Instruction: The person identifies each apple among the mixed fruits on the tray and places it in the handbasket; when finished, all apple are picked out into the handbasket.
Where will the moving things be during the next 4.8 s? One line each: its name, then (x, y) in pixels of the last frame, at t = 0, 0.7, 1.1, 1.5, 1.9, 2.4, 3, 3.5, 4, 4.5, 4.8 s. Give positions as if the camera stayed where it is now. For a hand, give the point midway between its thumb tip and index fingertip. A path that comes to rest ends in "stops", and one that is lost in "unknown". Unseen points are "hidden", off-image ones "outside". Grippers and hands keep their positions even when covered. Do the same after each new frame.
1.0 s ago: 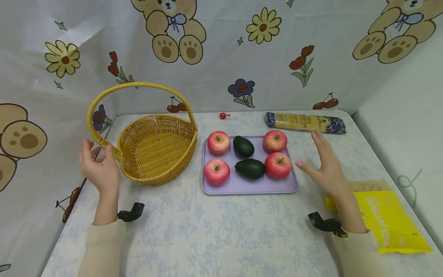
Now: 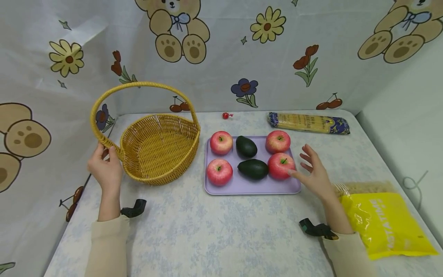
red apple: (281, 166) (281, 166) (281, 166) (281, 166) (282, 166) (285, 162) (274, 146) (240, 134) (186, 127) (155, 135) (149, 139)
right hand: (301, 157) (291, 162) (289, 163) (287, 164) (286, 164) (290, 160) (278, 144) (244, 132) (189, 124) (157, 133) (151, 139)

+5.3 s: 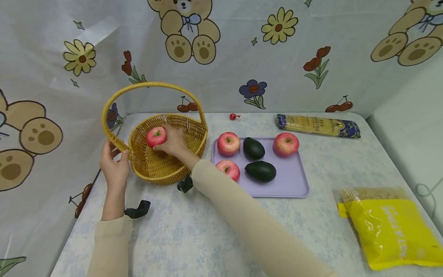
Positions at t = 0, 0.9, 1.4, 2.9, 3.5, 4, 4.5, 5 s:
right hand: (159, 137) (160, 138) (156, 137) (255, 149) (308, 126) (303, 133) (298, 136) (296, 139)

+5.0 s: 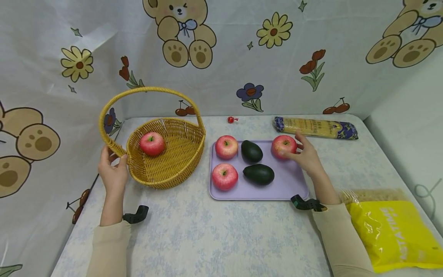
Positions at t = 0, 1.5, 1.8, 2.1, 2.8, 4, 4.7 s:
red apple: (284, 147) (288, 145) (291, 138) (277, 139) (197, 143) (170, 135) (172, 137)
right hand: (293, 141) (294, 141) (297, 136) (282, 135) (201, 141) (174, 133) (175, 135)

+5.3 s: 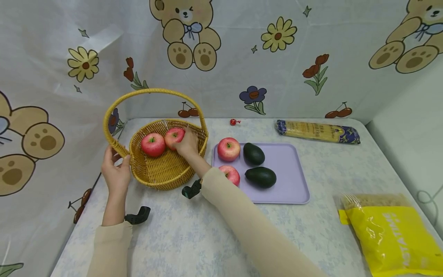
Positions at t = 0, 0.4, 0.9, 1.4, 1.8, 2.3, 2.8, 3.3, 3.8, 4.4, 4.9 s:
right hand: (180, 135) (182, 135) (172, 134) (190, 153) (237, 149) (245, 152) (240, 160) (234, 167) (230, 173) (230, 179) (230, 179)

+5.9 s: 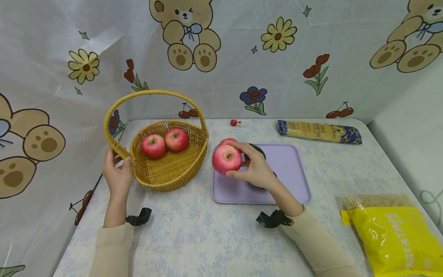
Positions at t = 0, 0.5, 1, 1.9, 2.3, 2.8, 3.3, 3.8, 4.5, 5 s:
red apple: (227, 159) (206, 147) (169, 155) (157, 163) (158, 166) stops
right hand: (230, 159) (209, 146) (170, 152) (157, 162) (160, 165) (160, 165) (159, 165) (162, 168) (219, 141) (234, 133)

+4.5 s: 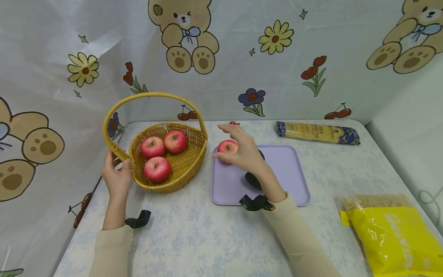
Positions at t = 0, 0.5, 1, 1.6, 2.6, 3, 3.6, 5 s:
red apple: (228, 151) (228, 151) (228, 151) (228, 151) (228, 152) (228, 152) (228, 150) (187, 141)
right hand: (218, 142) (233, 134) (232, 141) (231, 144) (231, 150) (231, 150) (232, 148) (190, 139)

